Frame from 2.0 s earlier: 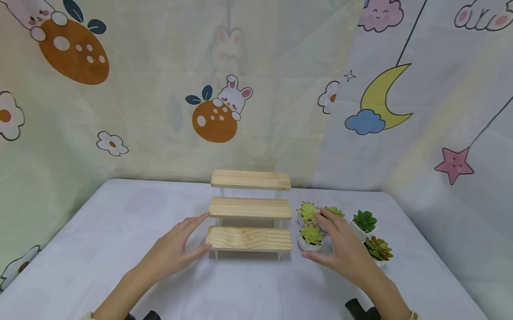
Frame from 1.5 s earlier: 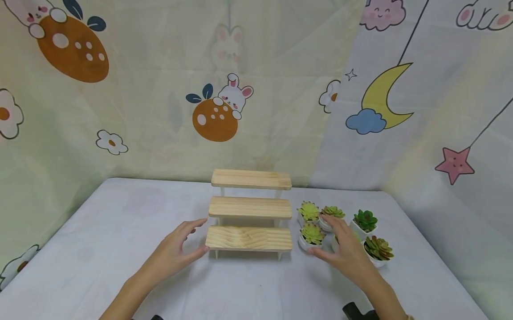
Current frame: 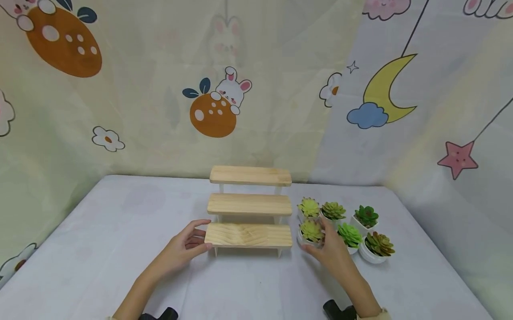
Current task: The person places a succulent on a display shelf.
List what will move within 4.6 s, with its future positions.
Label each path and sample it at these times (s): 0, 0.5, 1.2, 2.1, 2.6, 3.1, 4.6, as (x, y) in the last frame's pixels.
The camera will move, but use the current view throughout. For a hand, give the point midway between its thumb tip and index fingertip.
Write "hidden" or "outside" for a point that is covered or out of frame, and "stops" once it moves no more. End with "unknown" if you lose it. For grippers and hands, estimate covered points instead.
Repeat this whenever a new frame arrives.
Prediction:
yellow-green succulent in round white pot: (310, 235) (309, 234) (309, 235) (312, 232) (311, 228) (298, 232) (238, 230)
right hand: (315, 232) (314, 236) (312, 240) (315, 236) (314, 231) (300, 236) (241, 236)

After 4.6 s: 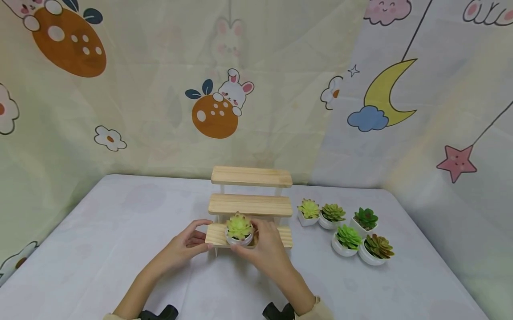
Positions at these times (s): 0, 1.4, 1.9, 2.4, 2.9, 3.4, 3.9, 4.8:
bright green succulent in round white pot: (346, 241) (346, 241) (346, 241) (346, 241) (346, 241) (346, 241) (345, 241) (333, 240)
right hand: (241, 236) (242, 234) (268, 227) (309, 224) (340, 226) (347, 230) (345, 231) (338, 236)

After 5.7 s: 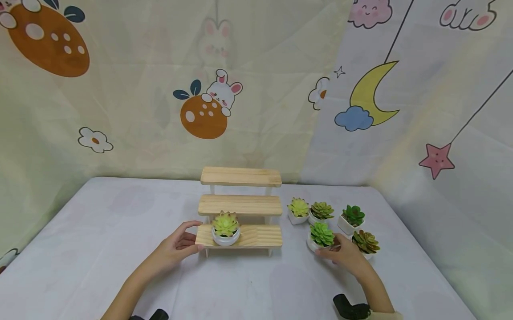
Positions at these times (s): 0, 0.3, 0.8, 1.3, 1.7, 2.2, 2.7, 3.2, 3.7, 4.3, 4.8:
bright green succulent in round white pot: (321, 237) (321, 237) (320, 237) (319, 235) (317, 233) (311, 230) (298, 231) (286, 235) (279, 235) (267, 232) (258, 229)
right hand: (324, 245) (324, 245) (324, 244) (324, 241) (322, 238) (314, 235) (299, 237) (287, 241) (280, 241) (269, 241) (261, 234)

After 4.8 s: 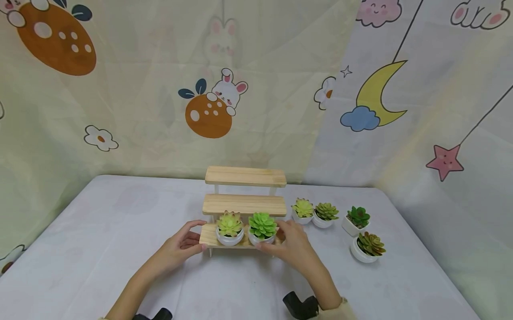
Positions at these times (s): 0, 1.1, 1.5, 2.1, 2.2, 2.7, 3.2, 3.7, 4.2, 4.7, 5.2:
right hand: (265, 234) (264, 233) (269, 233) (302, 217) (307, 216) (322, 217) (329, 215) (332, 217) (333, 217) (332, 219) (327, 223)

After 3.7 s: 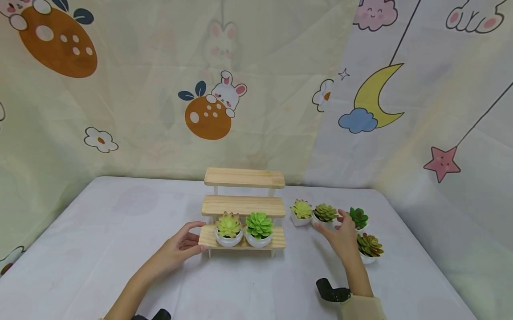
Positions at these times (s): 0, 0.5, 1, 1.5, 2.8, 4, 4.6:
olive-green succulent in round white pot: (324, 216) (324, 216) (323, 217) (322, 220) (327, 216) (310, 205) (293, 207)
right hand: (331, 217) (332, 218) (331, 220) (325, 224) (331, 221) (310, 211) (293, 213)

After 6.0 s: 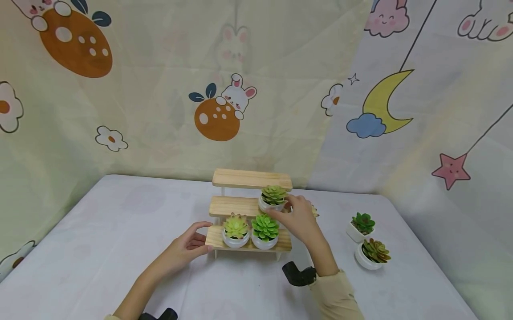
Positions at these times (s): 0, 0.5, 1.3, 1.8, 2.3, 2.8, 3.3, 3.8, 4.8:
olive-green succulent in round white pot: (273, 199) (265, 199) (246, 198) (240, 198) stops
right hand: (274, 206) (267, 205) (248, 207) (242, 210) (241, 209) (259, 203) (287, 202) (303, 205) (312, 219)

